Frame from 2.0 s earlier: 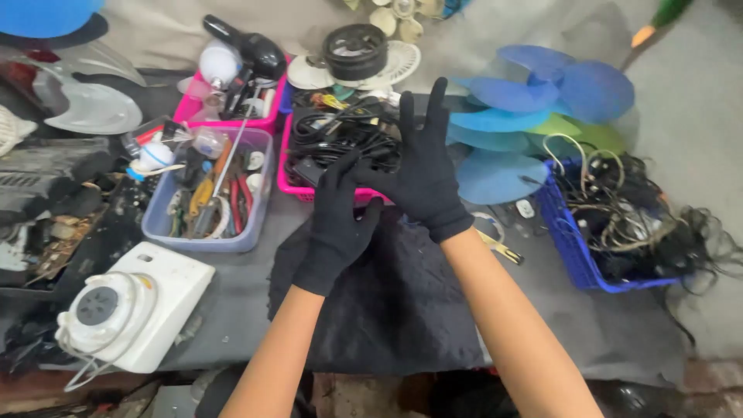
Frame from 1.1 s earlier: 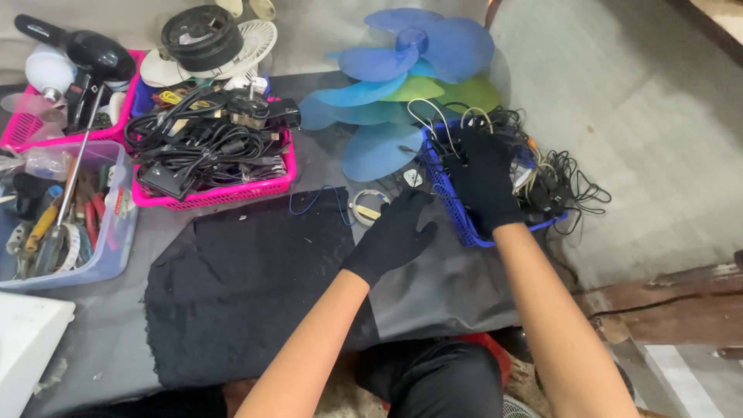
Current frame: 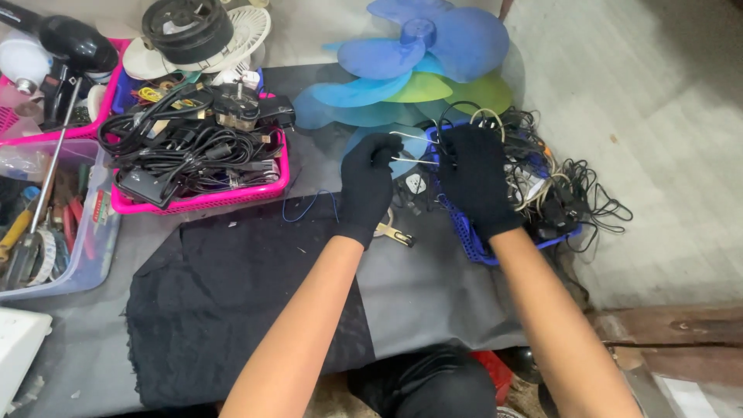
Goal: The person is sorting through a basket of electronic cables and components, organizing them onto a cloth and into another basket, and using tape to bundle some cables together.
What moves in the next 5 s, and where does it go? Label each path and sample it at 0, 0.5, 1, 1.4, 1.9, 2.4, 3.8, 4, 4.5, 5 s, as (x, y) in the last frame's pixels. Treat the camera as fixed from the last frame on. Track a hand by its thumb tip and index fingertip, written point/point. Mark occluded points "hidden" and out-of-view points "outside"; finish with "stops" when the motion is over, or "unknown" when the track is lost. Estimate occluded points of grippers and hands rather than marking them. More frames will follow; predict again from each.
black audio cable with red and white plugs: hidden hidden (409, 152) (376, 156) (347, 175) (371, 161) (346, 148) (323, 156) (218, 234) (162, 268)
left hand: (382, 148)/(396, 140) (382, 153)/(388, 143) (431, 163)/(407, 112) (373, 135)/(378, 138) (298, 129)/(306, 135) (393, 177)/(398, 176) (336, 135)/(345, 145) (332, 146)/(341, 154) (241, 199)/(245, 191) (173, 250)/(182, 237)
right hand: (435, 150)/(437, 139) (475, 166)/(477, 156) (400, 154)/(403, 140) (409, 170)/(407, 158) (437, 142)/(429, 132) (389, 177)/(375, 126) (339, 179)/(340, 178) (323, 190)/(323, 188) (218, 259)/(220, 258) (168, 279)/(174, 256)

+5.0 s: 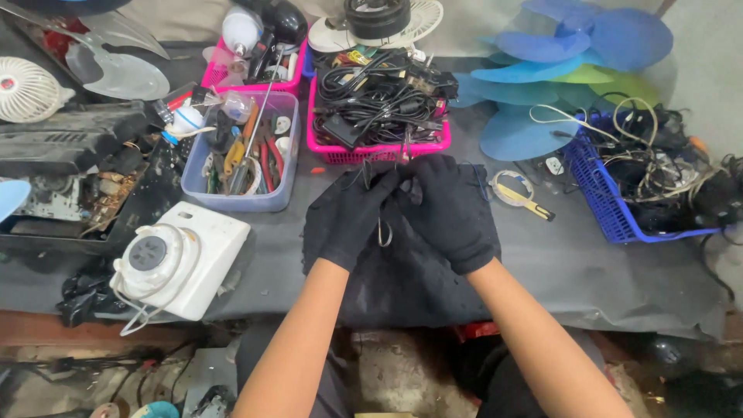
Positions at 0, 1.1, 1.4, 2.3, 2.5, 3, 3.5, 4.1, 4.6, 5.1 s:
black audio cable with red and white plugs: (387, 186) (417, 179) (395, 176) (408, 185) (408, 183) (393, 178) (395, 169) (397, 171) (392, 156) (385, 157)
left hand: (400, 172)/(399, 166) (372, 170)/(355, 155) (409, 170)/(368, 111) (391, 147)/(390, 150) (377, 146)/(380, 156) (389, 135)/(401, 137) (389, 127)/(393, 117) (395, 136)/(392, 117) (409, 141)/(410, 146) (369, 129)/(391, 155)
right hand: (395, 193)/(404, 175) (457, 136)/(451, 142) (417, 166)/(418, 159) (451, 140)/(455, 137) (453, 139)/(457, 141) (398, 182)/(397, 162) (386, 184)/(394, 178) (382, 176)/(387, 194) (390, 173)/(390, 177) (384, 175)/(388, 182)

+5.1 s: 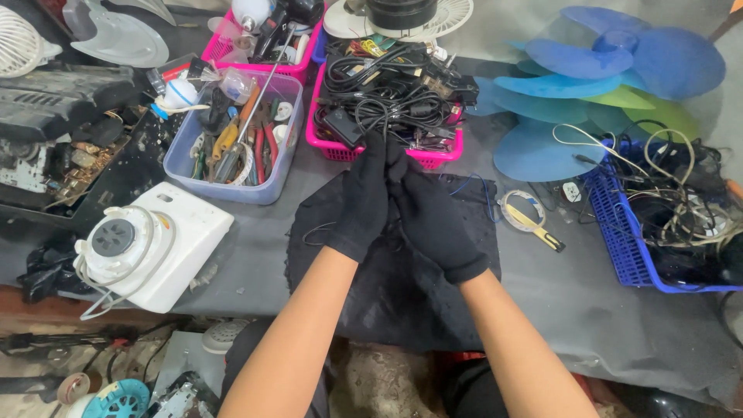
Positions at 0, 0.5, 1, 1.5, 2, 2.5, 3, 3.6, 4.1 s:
black audio cable with red and white plugs: (387, 163) (387, 201) (389, 193) (401, 192) (406, 176) (417, 193) (423, 191) (425, 187) (431, 193)
left hand: (371, 130)/(394, 160) (335, 118)/(358, 148) (368, 128)/(381, 148) (401, 169)/(403, 142) (420, 148)/(407, 166) (421, 156)/(416, 167) (424, 160)/(417, 174) (441, 174)/(442, 172) (478, 222)/(475, 207)
right hand: (384, 182)/(389, 190) (408, 193)/(409, 191) (422, 175)/(417, 181) (409, 169)/(404, 180) (426, 175)/(426, 181) (438, 157)/(459, 146) (445, 159)/(447, 152) (441, 159)/(456, 148) (437, 145)/(462, 141)

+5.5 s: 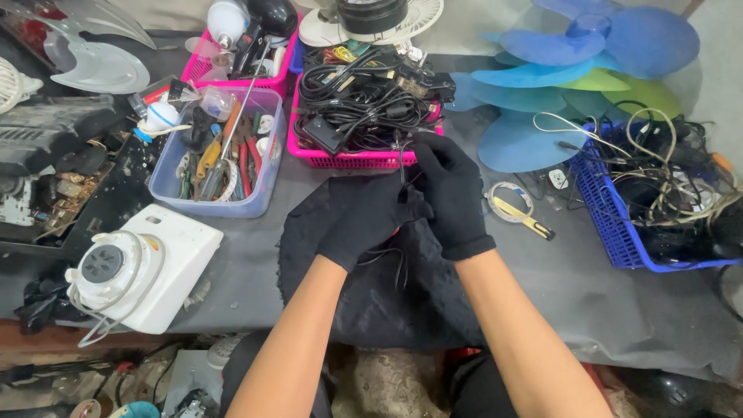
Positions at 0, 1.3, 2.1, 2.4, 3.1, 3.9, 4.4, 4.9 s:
black audio cable with red and white plugs: (404, 186) (406, 179) (411, 188) (422, 173) (415, 174) (371, 186) (349, 184) (355, 188)
left hand: (435, 195)/(426, 165) (412, 198)/(409, 192) (423, 203)/(420, 211) (408, 212)/(414, 171) (404, 159)/(407, 180) (362, 135)/(376, 156) (324, 126)/(344, 142) (352, 160)/(342, 143)
right hand: (421, 142)/(418, 134) (426, 153)/(415, 140) (431, 131)/(414, 161) (452, 123)/(410, 141) (432, 137)/(416, 127) (369, 183)/(367, 177) (350, 215)/(350, 218) (371, 211)/(371, 216)

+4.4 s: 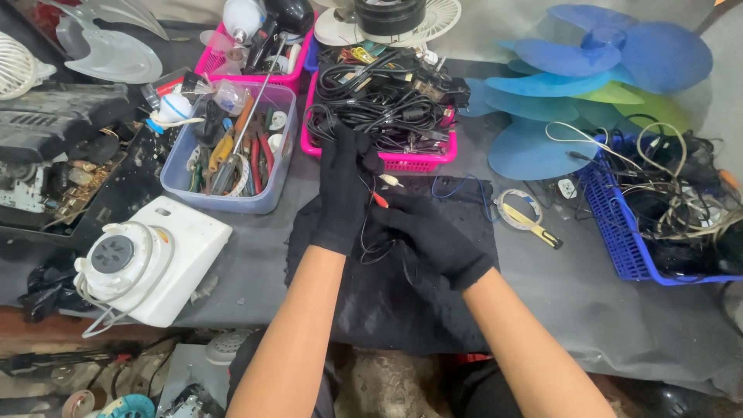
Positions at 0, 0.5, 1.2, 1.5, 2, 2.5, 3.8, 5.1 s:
black audio cable with red and white plugs: (366, 186) (370, 190) (402, 177) (415, 178) (421, 185) (429, 197) (417, 184) (426, 174)
left hand: (343, 127)/(362, 144) (366, 162)/(357, 144) (414, 160)/(407, 186) (426, 174)/(409, 190) (418, 186)/(407, 190) (411, 179)/(410, 177) (432, 178)/(424, 184) (454, 173)/(450, 182)
right hand: (367, 217)/(366, 220) (389, 215)/(387, 219) (421, 188)/(421, 185) (430, 173)/(433, 171) (427, 155)/(427, 155) (435, 147)/(429, 155) (428, 154)/(429, 146) (436, 152)/(435, 158)

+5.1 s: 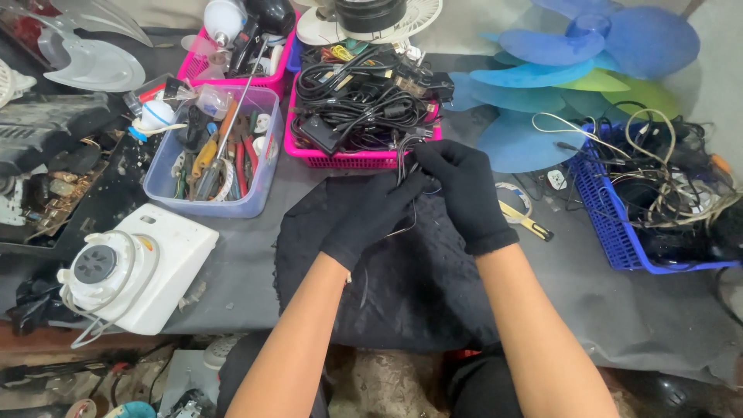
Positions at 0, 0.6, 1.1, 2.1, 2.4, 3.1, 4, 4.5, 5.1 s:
black audio cable with red and white plugs: (406, 168) (383, 156) (371, 166) (365, 169) (367, 170) (344, 160) (355, 162) (402, 167) (407, 168)
left hand: (433, 166)/(431, 176) (390, 139)/(395, 162) (364, 136)/(380, 157) (366, 130)/(380, 158) (360, 127)/(363, 154) (341, 126)/(362, 146) (363, 144)/(360, 158) (414, 172)/(407, 186) (403, 160)/(406, 195)
right hand: (415, 145)/(415, 152) (398, 150)/(398, 160) (368, 198)/(370, 202) (389, 175)/(377, 185) (373, 188)/(365, 186) (411, 171)/(408, 164) (403, 199)/(404, 189) (414, 165)/(420, 162) (421, 158)/(425, 156)

